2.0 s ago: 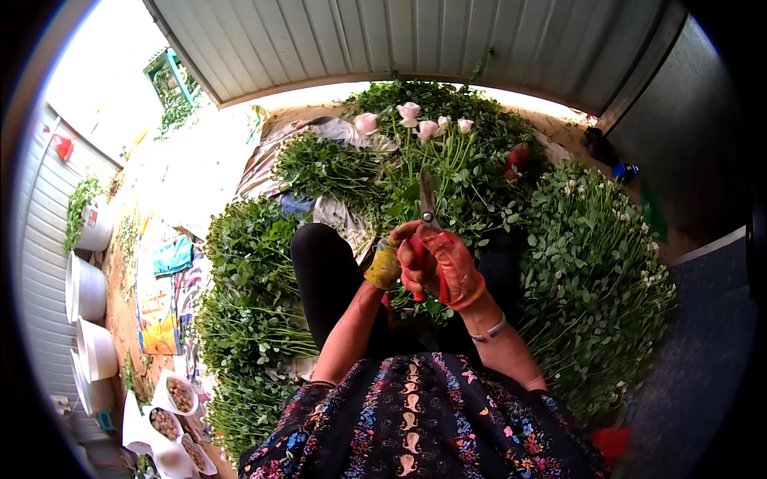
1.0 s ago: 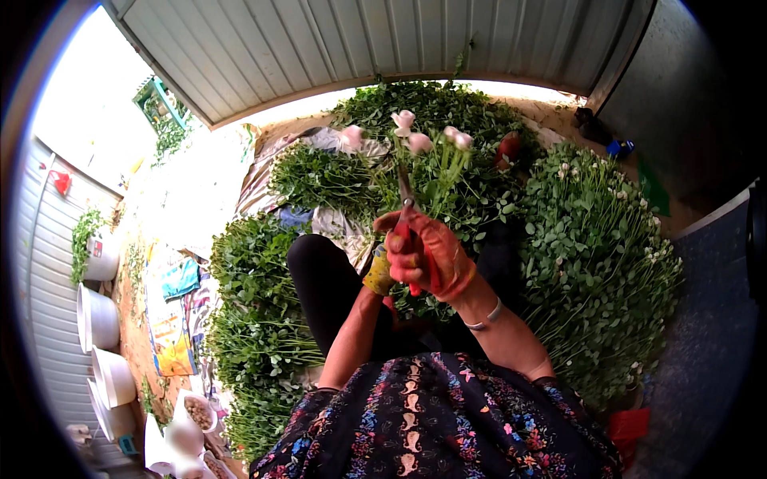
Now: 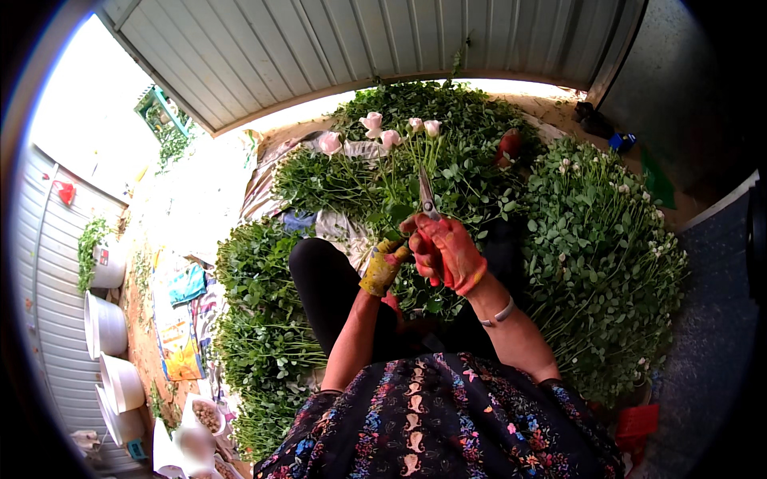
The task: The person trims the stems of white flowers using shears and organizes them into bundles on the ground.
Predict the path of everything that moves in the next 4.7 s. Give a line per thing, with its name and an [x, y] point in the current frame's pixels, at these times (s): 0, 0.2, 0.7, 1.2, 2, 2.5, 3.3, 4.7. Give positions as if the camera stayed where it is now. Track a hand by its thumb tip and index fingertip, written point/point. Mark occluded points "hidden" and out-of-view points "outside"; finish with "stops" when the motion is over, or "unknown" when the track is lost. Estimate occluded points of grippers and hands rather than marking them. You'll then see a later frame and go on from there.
red-handled shears: [428, 207] [430, 222] [440, 219] [427, 212] [440, 236] [447, 205] [450, 189] [448, 212]
rose stem with five pale pink blooms: [395, 183] [389, 188] [388, 188] [374, 185] [373, 188] [371, 190] [377, 190] [378, 193]
left hand: [409, 247]/[414, 240] [406, 247]/[409, 241] [404, 241]/[412, 243] [394, 249]/[394, 240] [392, 252]/[409, 252] [395, 243]/[416, 252] stops
right hand: [426, 218]/[407, 230] [433, 231]/[406, 242] [443, 231]/[417, 245] [438, 213]/[402, 233] [431, 246]/[441, 245] [438, 216]/[447, 201] [446, 202]/[454, 188] [450, 223]/[450, 209]

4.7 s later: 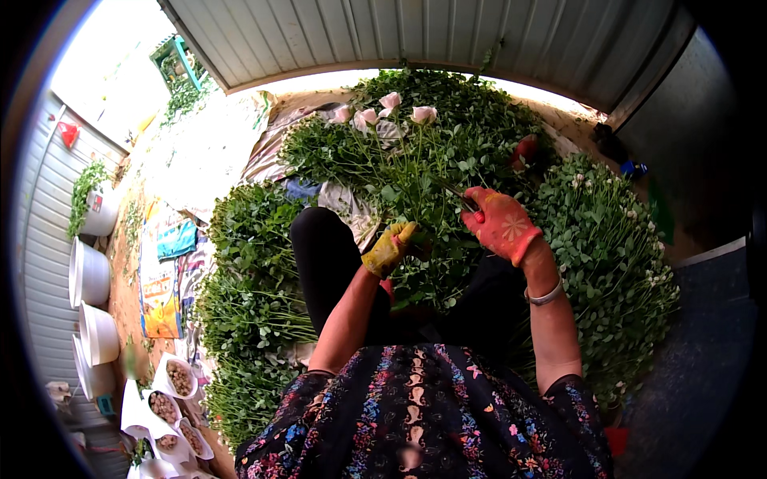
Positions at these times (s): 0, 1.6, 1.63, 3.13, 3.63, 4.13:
red-handled shears: [467, 202] [486, 203] [484, 201] [504, 234] [590, 296] [587, 320]
rose stem with five pale pink blooms: [397, 171] [238, 323] [239, 325] hidden hidden hidden
left hand: [407, 227]/[424, 240] [210, 329]/[211, 330] [212, 330]/[213, 331] [240, 325]/[233, 327] [268, 179]/[262, 172] [519, 241]/[526, 232]
right hand: [468, 213]/[470, 199] [475, 210]/[472, 208] [472, 208]/[470, 206] [484, 239]/[485, 240] [577, 290]/[581, 290] [579, 316]/[588, 313]

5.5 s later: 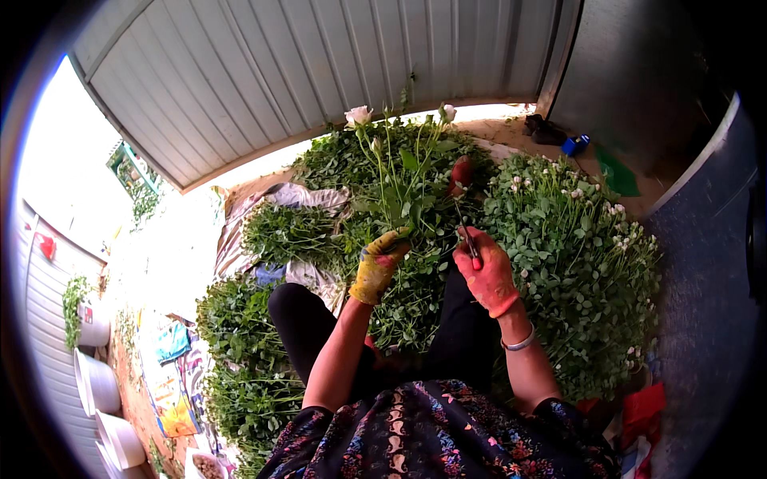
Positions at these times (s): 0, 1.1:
red-handled shears: [466, 236] [460, 213]
rose stem with two white blooms: [394, 188] [370, 218]
left hand: [407, 246]/[408, 230] [387, 273]/[392, 262]
right hand: [460, 253]/[464, 233] [459, 223]/[461, 211]

